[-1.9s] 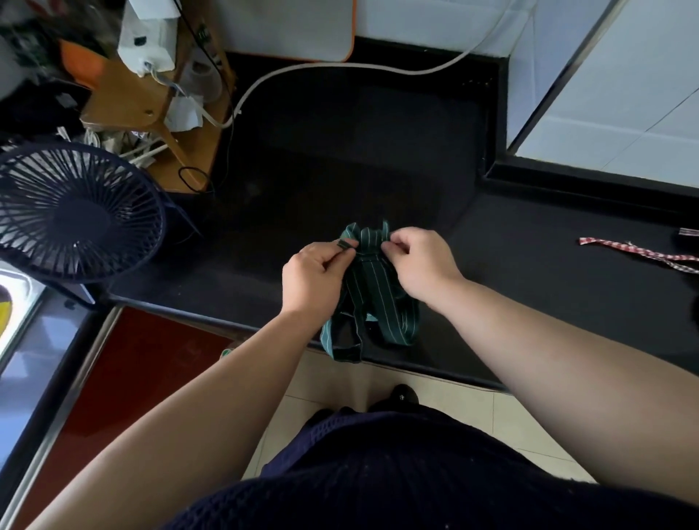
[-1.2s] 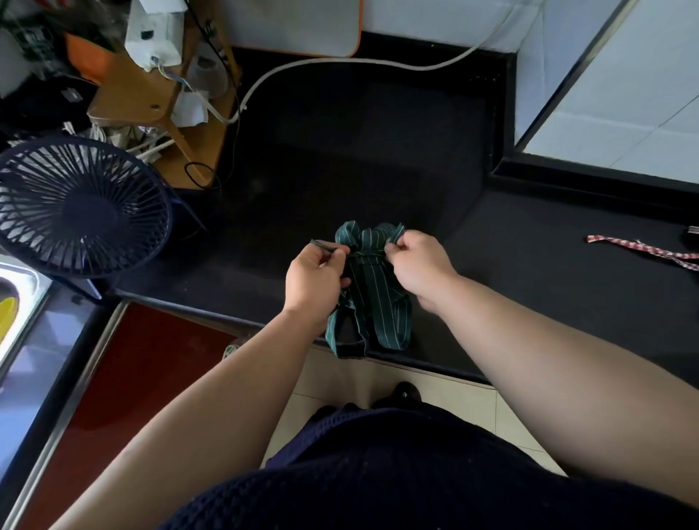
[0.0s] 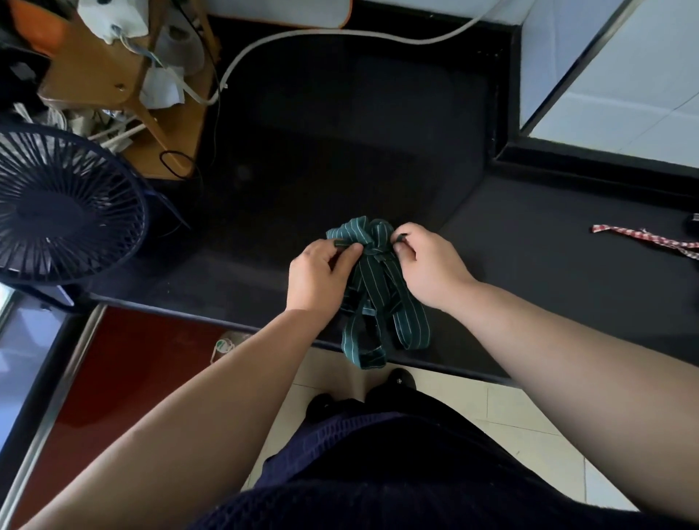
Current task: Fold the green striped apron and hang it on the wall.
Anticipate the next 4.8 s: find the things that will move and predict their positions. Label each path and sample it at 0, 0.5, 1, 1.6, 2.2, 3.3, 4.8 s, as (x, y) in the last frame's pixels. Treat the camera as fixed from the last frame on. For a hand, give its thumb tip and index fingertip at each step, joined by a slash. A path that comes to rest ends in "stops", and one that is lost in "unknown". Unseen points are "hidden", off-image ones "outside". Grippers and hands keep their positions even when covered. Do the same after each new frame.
green striped apron: (375, 275) (377, 279) (380, 280) (382, 283) (382, 286) (379, 278) (530, 289)
left hand: (356, 242)/(352, 257) (355, 247)/(346, 260) (355, 266)/(353, 263) (360, 267)/(364, 283) (357, 263)/(357, 275) (353, 271)/(356, 281) (500, 260)/(497, 267)
right hand: (398, 238)/(387, 240) (399, 238)/(389, 240) (399, 236)/(389, 242) (403, 232)/(401, 238) (398, 238)/(395, 244) (394, 225)/(405, 249) (571, 339)/(591, 290)

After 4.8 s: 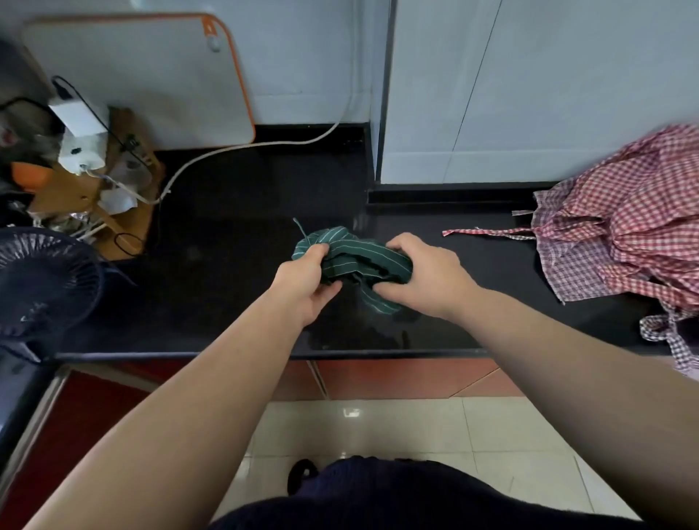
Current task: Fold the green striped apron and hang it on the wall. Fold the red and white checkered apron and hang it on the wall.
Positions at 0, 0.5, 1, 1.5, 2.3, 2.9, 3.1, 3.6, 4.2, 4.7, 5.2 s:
green striped apron: (352, 260) (430, 263) (496, 294) (560, 250) outside outside outside outside outside hidden hidden
red and white checkered apron: (647, 213) (647, 213) (647, 213) (647, 213) (647, 213) (647, 213) (647, 213) (647, 213) (647, 213) (680, 225) (642, 194)
left hand: (332, 248)/(335, 253) (406, 262)/(406, 271) (507, 257)/(500, 215) (538, 175)/(542, 180) outside unknown
right hand: (376, 281)/(384, 251) (482, 234)/(466, 231) (493, 225)/(487, 212) (584, 178)/(575, 177) outside unknown

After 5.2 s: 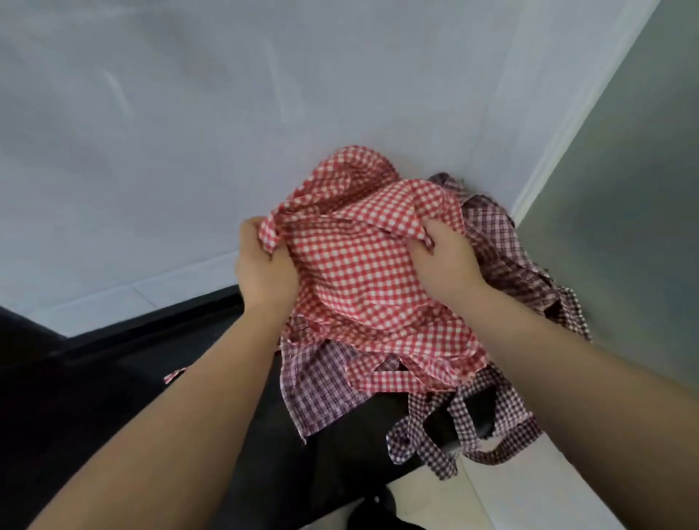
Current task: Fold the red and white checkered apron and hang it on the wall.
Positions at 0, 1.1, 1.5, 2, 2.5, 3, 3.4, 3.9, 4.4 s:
red and white checkered apron: (366, 268) (18, 416) (58, 407) (28, 451) outside outside hidden hidden hidden
left hand: (275, 230)/(281, 227) (75, 502)/(92, 442) (149, 460)/(162, 418) outside outside unknown
right hand: (408, 230)/(402, 226) (90, 417)/(131, 377) (187, 427)/(200, 393) outside/(116, 416) outside unknown

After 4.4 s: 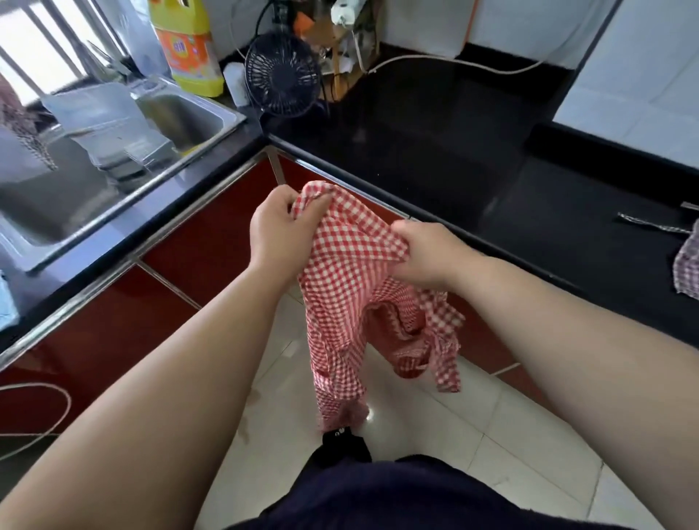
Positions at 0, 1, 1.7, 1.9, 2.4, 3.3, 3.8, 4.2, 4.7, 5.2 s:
red and white checkered apron: (355, 284) (382, 276) (421, 274) (413, 276) (383, 233) (387, 247) (389, 259) (377, 241) (355, 239) (345, 220)
left hand: (328, 191)/(309, 212) (368, 275)/(362, 276) (391, 169)/(389, 165) (378, 164)/(376, 158) (308, 151)/(312, 154) (322, 193)/(322, 197) (330, 157)/(321, 148) (327, 127)/(309, 100) (297, 159)/(299, 126) (292, 127)/(303, 94)
right hand: (377, 264)/(386, 257) (394, 186)/(400, 174) (523, 206)/(503, 204) (493, 223)/(478, 217) (506, 167)/(485, 168) (518, 188)/(535, 191) (465, 156)/(486, 131) (472, 138)/(503, 101) (436, 152)/(447, 125) (453, 111)/(452, 81)

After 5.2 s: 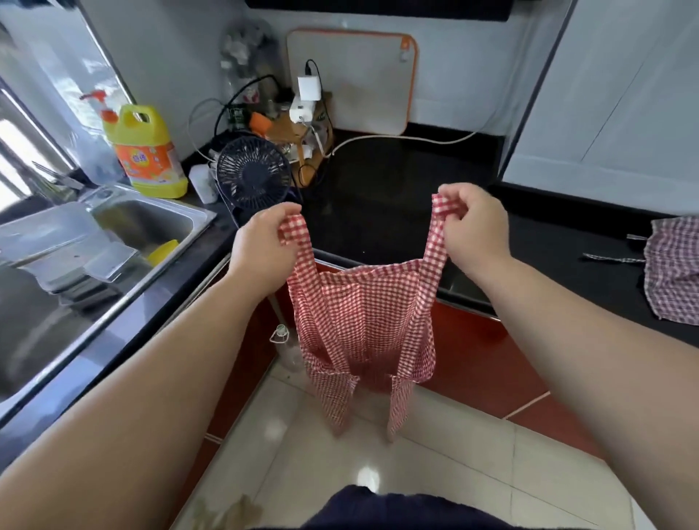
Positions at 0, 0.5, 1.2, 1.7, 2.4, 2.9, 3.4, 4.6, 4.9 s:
red and white checkered apron: (366, 322) (383, 282) (423, 173) (395, 212) (392, 240) (407, 225) (410, 213) (404, 209) (404, 207)
left hand: (295, 240)/(301, 207) (311, 140)/(310, 133) (389, 54)/(393, 43) (374, 178)/(369, 175) (361, 247)/(366, 227) (389, 200)/(386, 181) (391, 185)/(391, 181) (395, 193)/(396, 188) (397, 195)/(395, 190)
right hand: (451, 208)/(442, 181) (505, 125)/(495, 148) (492, 41)/(488, 48) (433, 163)/(435, 164) (419, 253)/(432, 242) (439, 197)/(448, 191) (432, 182)/(438, 182) (398, 191)/(400, 200) (398, 185)/(399, 190)

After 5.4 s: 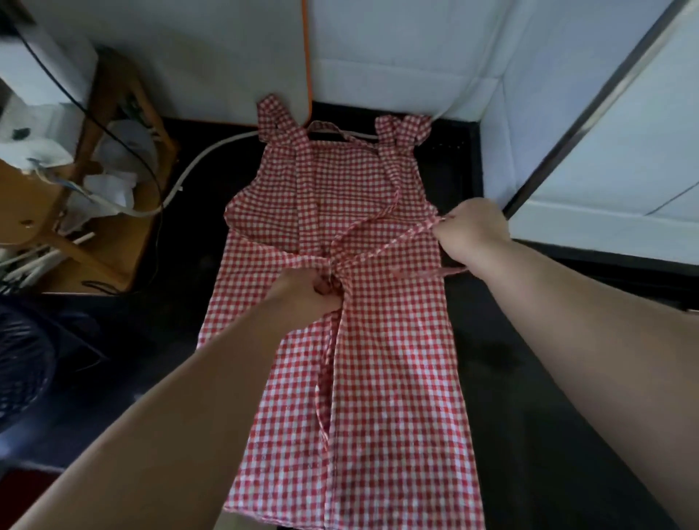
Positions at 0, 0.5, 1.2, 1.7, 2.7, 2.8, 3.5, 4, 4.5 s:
red and white checkered apron: (344, 311) (336, 314) (330, 312) (336, 288) (324, 334) stops
left hand: (341, 297)/(329, 296) (327, 276)/(327, 296) (284, 287)/(284, 262) (323, 270)/(303, 225) (289, 451)/(285, 384) (289, 427)/(290, 364) outside/(308, 426) outside/(278, 488) (307, 528)/(308, 485)
right hand: (437, 222)/(433, 233) (345, 287)/(355, 247) (341, 298)/(363, 259) (340, 268)/(349, 223) (338, 454)/(351, 398) (343, 437)/(354, 385) (315, 496)/(333, 412) (375, 514)/(384, 513) outside/(378, 506)

